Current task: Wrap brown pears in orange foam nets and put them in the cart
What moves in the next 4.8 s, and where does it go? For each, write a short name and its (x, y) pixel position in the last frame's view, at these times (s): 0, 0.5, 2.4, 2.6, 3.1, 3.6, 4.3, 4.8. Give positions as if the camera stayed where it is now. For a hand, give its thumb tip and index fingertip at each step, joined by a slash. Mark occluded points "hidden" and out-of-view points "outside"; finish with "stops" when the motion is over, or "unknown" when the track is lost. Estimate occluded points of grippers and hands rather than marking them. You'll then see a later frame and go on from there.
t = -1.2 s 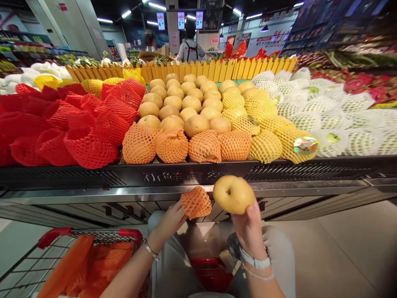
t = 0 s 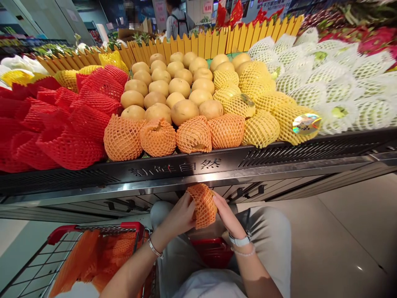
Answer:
brown pear: (203, 206) (201, 205) (201, 200) (201, 202) (199, 206) (202, 212) (202, 217) (198, 212)
orange foam net: (202, 206) (201, 204) (201, 200) (201, 202) (200, 207) (199, 211) (202, 218) (199, 213)
left hand: (198, 218)/(204, 197) (194, 216)/(200, 200) (192, 206)/(198, 195) (193, 208)/(200, 198) (205, 224)/(198, 197) (198, 209)/(198, 191) (197, 228)/(205, 199) (204, 224)/(203, 195)
right hand: (211, 195)/(203, 192) (211, 199)/(202, 189) (208, 199)/(203, 187) (208, 199)/(204, 187) (217, 202)/(204, 191) (213, 197)/(207, 198) (210, 194)/(201, 195) (217, 200)/(217, 199)

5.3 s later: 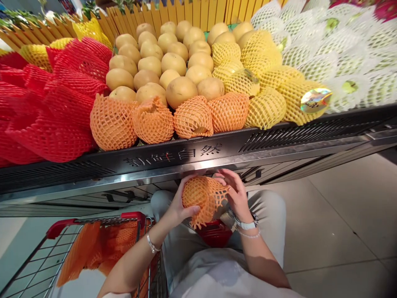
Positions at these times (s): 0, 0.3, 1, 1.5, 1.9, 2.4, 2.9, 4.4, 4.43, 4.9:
brown pear: (197, 195) (193, 192) (198, 195) (204, 193) (208, 195) (207, 190) (204, 193) (195, 198) (195, 198) (202, 189)
orange foam net: (202, 199) (195, 196) (208, 195) (208, 193) (209, 196) (207, 190) (204, 193) (195, 198) (195, 198) (201, 189)
left hand: (200, 208)/(196, 177) (194, 210)/(188, 173) (203, 215)/(193, 178) (199, 196)/(194, 175) (200, 194)/(198, 178) (201, 191)/(198, 178) (213, 211)/(189, 175) (195, 201)/(190, 188) (197, 204)/(194, 192) (200, 209)/(175, 172)
right hand: (225, 186)/(220, 174) (210, 188)/(203, 180) (245, 175)/(234, 169) (230, 195)/(219, 177) (226, 191)/(221, 178) (221, 180)/(214, 178) (215, 182)/(204, 180) (202, 185)/(190, 184) (201, 186)/(189, 186) (206, 178)/(194, 178)

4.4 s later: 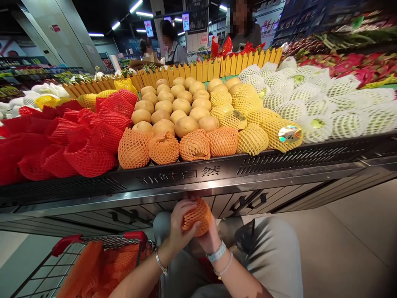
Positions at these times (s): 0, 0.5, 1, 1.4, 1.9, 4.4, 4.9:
brown pear: (197, 216) (204, 208) (185, 201) (198, 205) (177, 202) (138, 124) (142, 132)
orange foam net: (197, 216) (203, 208) (186, 201) (196, 206) (178, 202) (138, 124) (142, 132)
brown pear: (142, 128) (142, 128) (142, 128) (142, 128) (142, 128) (138, 100) (139, 102)
left hand: (198, 221)/(196, 208) (201, 225)/(180, 189) (177, 208)/(182, 198) (203, 240)/(199, 202) (179, 213)/(177, 198) (144, 138)/(135, 115) (146, 143)/(142, 123)
right hand: (203, 204)/(192, 205) (208, 197)/(197, 197) (228, 199)/(212, 185) (219, 198)/(211, 187) (195, 189)/(178, 181) (128, 91)/(141, 104) (129, 96)/(142, 106)

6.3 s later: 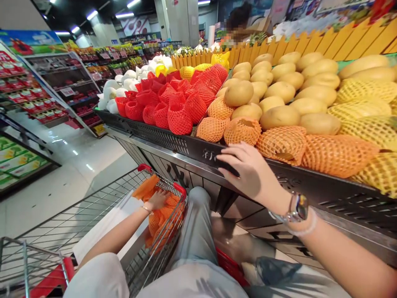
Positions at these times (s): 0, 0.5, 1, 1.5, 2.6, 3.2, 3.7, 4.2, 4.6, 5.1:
orange foam net: hidden (153, 194) (216, 170) (235, 198) (233, 208) (233, 202) (258, 203) (246, 198) (253, 205) (240, 200)
right hand: (222, 166)/(217, 159) (240, 176)/(234, 173) (237, 173)/(233, 166) (249, 193)/(253, 184) (245, 207)/(239, 194) (244, 208)/(245, 197) (275, 209)/(281, 218) (277, 204)/(275, 193) (262, 202)/(258, 205) (267, 198)/(251, 195)

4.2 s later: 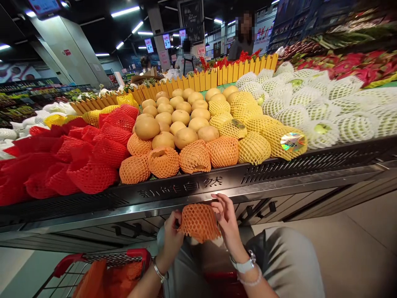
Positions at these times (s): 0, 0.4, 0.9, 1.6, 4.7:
brown pear: (147, 127) (147, 127) (147, 127) (147, 127) (189, 220)
orange foam net: (200, 222) (207, 226) (198, 226) (196, 226) hidden
left hand: (186, 221)/(179, 228) (179, 215)/(190, 213) (180, 212)/(187, 211) (191, 225)/(195, 216) (199, 249)/(172, 197)
right hand: (219, 213)/(216, 201) (211, 218)/(211, 220) (214, 209)/(204, 213) (198, 225)/(199, 233) unknown

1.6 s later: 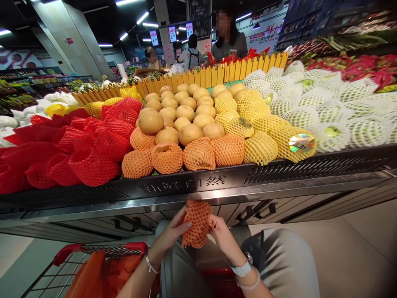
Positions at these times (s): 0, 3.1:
brown pear: (151, 123) (193, 217)
left hand: (193, 222)/(196, 213) (203, 247)/(176, 193)

